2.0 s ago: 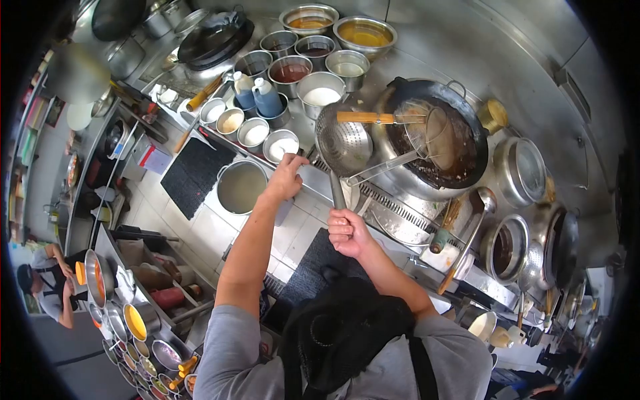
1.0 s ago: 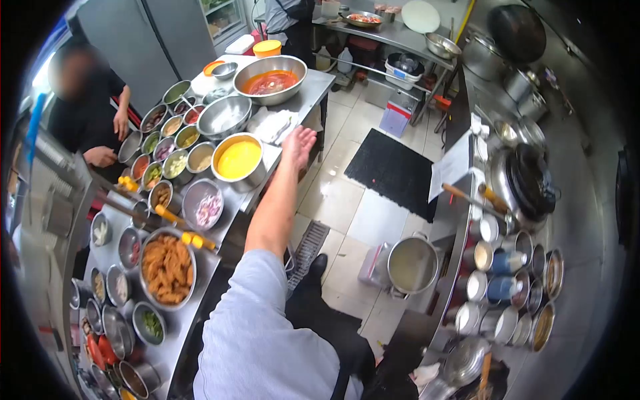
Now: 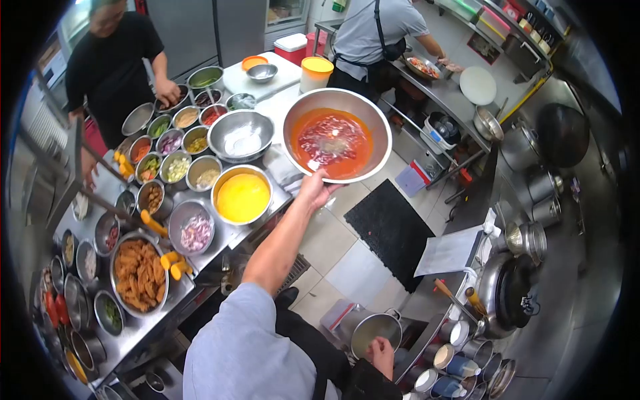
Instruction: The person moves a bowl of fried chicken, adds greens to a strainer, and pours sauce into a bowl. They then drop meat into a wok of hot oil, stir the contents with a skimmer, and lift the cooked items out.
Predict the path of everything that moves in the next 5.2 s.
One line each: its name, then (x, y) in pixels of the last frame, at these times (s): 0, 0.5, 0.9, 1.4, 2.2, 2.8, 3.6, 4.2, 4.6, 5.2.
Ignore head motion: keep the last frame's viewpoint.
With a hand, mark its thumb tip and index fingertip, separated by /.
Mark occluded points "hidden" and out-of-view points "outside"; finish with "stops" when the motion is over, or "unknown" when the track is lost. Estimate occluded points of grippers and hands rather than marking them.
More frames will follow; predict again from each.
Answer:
large steel bowl of red sauce: (336, 136) (313, 343) (254, 374) (211, 349) (182, 328) hidden hidden hidden hidden hidden
left hand: (330, 171)/(331, 161) (303, 351)/(311, 339) (239, 396)/(244, 387) (162, 337)/(153, 329) (138, 318)/(133, 312) (167, 361)/(167, 360) (232, 398)/(240, 396) outside outside outside
right hand: (374, 339)/(375, 337) (392, 340)/(385, 330) (301, 376)/(298, 366) (242, 368)/(240, 360) (204, 338)/(207, 325) (172, 313)/(177, 306) outside outside outside unknown

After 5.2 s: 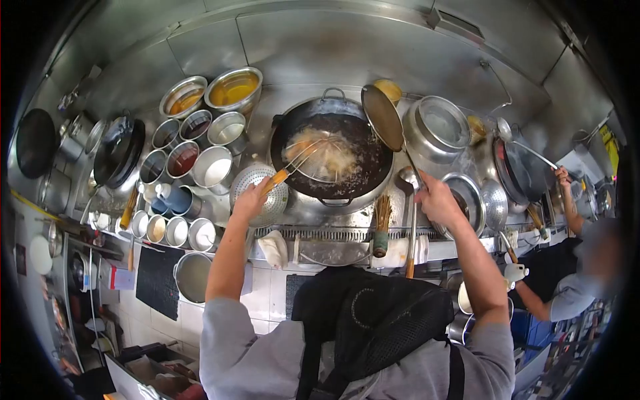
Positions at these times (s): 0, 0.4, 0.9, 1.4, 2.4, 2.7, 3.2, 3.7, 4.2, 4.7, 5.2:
wire spider with wooden handle: (325, 157) (313, 161) (320, 160) (310, 130) (301, 126) (313, 143) (321, 153) (317, 170) hidden hidden hidden
fine mesh skimmer: (382, 118) (363, 133) (340, 118) (398, 115) (353, 143) (384, 123) (343, 151) (335, 158) hidden hidden hidden
left hand: (266, 197)/(267, 177) (253, 194)/(255, 173) (253, 189)/(248, 174) (262, 204)/(251, 192) (296, 204)/(284, 199) (299, 211)/(287, 202) (289, 209)/(286, 196) (281, 234)/(279, 232) (262, 370)/(251, 369) outside outside
right hand: (423, 191)/(420, 174) (407, 170)/(404, 163) (388, 166)/(384, 163) (425, 169)/(424, 160) (407, 238)/(403, 224) (410, 221)/(411, 206) (331, 213)/(340, 196) (285, 229)/(283, 230) (280, 243)/(288, 241) (293, 359)/(290, 353) outside

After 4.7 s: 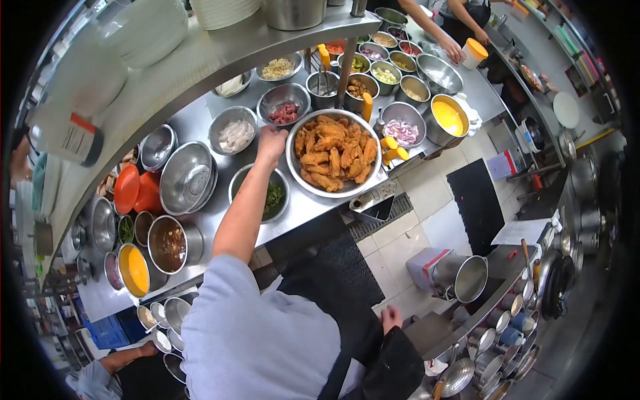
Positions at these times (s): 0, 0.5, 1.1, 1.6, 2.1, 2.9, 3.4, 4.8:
steel bowl of fried chicken: (334, 153) (332, 153) (370, 221) (349, 263) (326, 265) (256, 296) (245, 301) (293, 253)
small steel bowl of greens: (262, 193) (262, 193) (262, 193) (257, 191) (260, 250) (255, 320) (249, 312) (243, 317)
left hand: (284, 128)/(274, 124) (306, 187)/(310, 176) (289, 281)/(287, 276) (249, 219)/(236, 225) (257, 283)/(244, 272) (264, 327)/(261, 329) (259, 319)/(256, 322) (242, 268)/(239, 266)
right hand: (382, 308)/(385, 306) (353, 184)/(351, 182) (395, 250)/(391, 240) (376, 280)/(371, 273) (353, 276)/(346, 267) (269, 290)/(267, 289) (260, 299)/(258, 299) (316, 253)/(310, 249)

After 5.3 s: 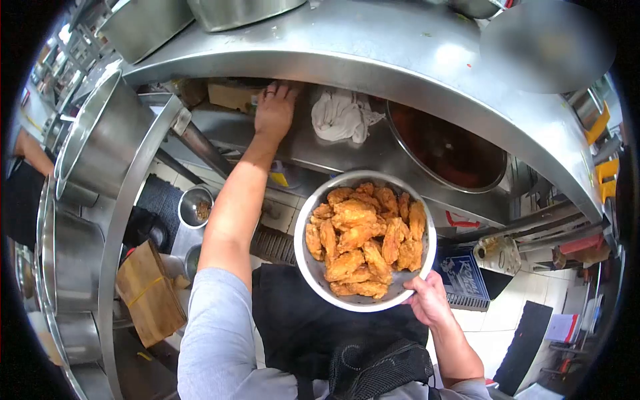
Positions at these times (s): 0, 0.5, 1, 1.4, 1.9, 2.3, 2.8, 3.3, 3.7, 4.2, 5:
steel bowl of fried chicken: (365, 240) (348, 209) (326, 134) (329, 126) hidden hidden hidden hidden hidden hidden hidden
small steel meat bowl: (530, 37) (530, 37) (530, 37) (530, 37) (530, 37) (530, 37) (530, 37) (548, 46) (565, 119) (598, 306) (590, 225)
crumpled white cloth: (342, 115) (331, 107) (260, 103) (259, 111) hidden hidden hidden hidden hidden hidden hidden
flat cardboard box with green label: (240, 96) (218, 92) (218, 92) hidden hidden hidden hidden hidden hidden hidden hidden
left hand: (291, 100)/(299, 83) (312, 102)/(309, 88) (253, 115)/(242, 107) (268, 118)/(261, 104) (265, 167)/(261, 152) (269, 172)/(266, 159) (571, 186)/(546, 174) (542, 48)/(543, 55) (551, 97)/(544, 104) unknown
right hand: (407, 281)/(401, 267) (389, 254)/(382, 243) (350, 169)/(346, 165) (340, 145)/(337, 147) (401, 281)/(397, 273) (472, 330)/(469, 322) (506, 335)/(501, 332) (529, 360)/(521, 359) outside outside unknown

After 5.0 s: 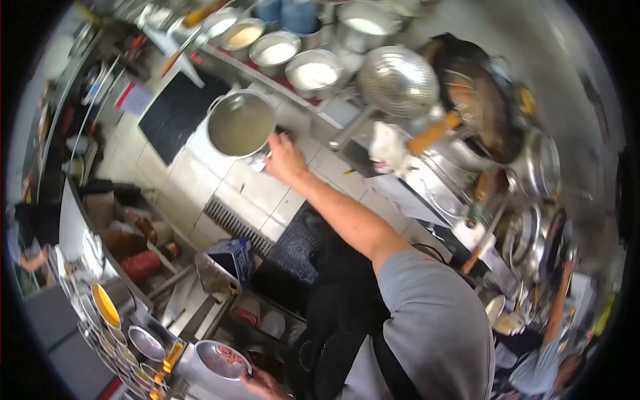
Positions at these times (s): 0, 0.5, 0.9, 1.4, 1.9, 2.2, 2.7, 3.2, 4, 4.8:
small steel meat bowl: (223, 360) (261, 268) (507, 168) (537, 128) (529, 105) (515, 91) (527, 102) (538, 125) (544, 131) (522, 91)
metal tongs: (266, 152) (471, 267) (550, 221) (551, 161) (566, 129) (538, 114) (560, 125) (549, 146) (553, 147) (541, 129)
left hand: (242, 366)/(237, 355) (257, 293)/(254, 283) (473, 182)/(468, 161) (515, 127)/(513, 118) (511, 103)/(505, 99) (492, 96)/(488, 86) (501, 103)/(500, 98) (510, 125)/(510, 114) (515, 129)/(511, 121) (494, 95)/(484, 89)
right hand: (268, 155)/(273, 138) (470, 304)/(459, 265) (548, 248)/(551, 226) (556, 177)/(555, 176) (573, 146)/(572, 142) (545, 126)/(548, 127) (567, 143)/(566, 148) (554, 163)/(550, 168) (557, 167)/(558, 166) (547, 144)/(547, 144)

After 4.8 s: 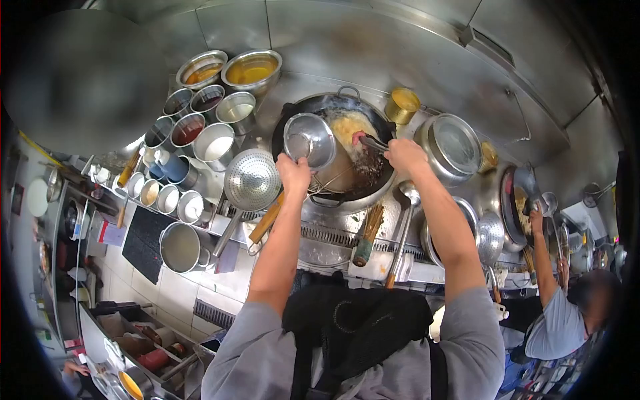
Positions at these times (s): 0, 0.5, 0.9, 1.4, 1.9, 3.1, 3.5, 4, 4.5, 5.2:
small steel meat bowl: (309, 141) (282, 150) (231, 221) outside outside hidden hidden hidden hidden hidden
metal tongs: (375, 144) (367, 109) (396, 183) (268, 300) (259, 301) hidden hidden hidden hidden hidden
left hand: (303, 156)/(294, 156) (279, 167)/(274, 165) (236, 228)/(233, 216) outside outside (243, 236)/(244, 226) (273, 220)/(275, 203) (260, 228)/(248, 214) (259, 255)/(251, 245) (269, 252)/(261, 238)
right hand: (388, 153)/(393, 151) (373, 123)/(385, 119) (389, 199)/(402, 188) (286, 310)/(279, 294) (257, 306)/(255, 297) (337, 290)/(339, 288) (420, 304)/(421, 303) (406, 284)/(409, 280) (332, 266)/(336, 254) (346, 241)/(349, 231)

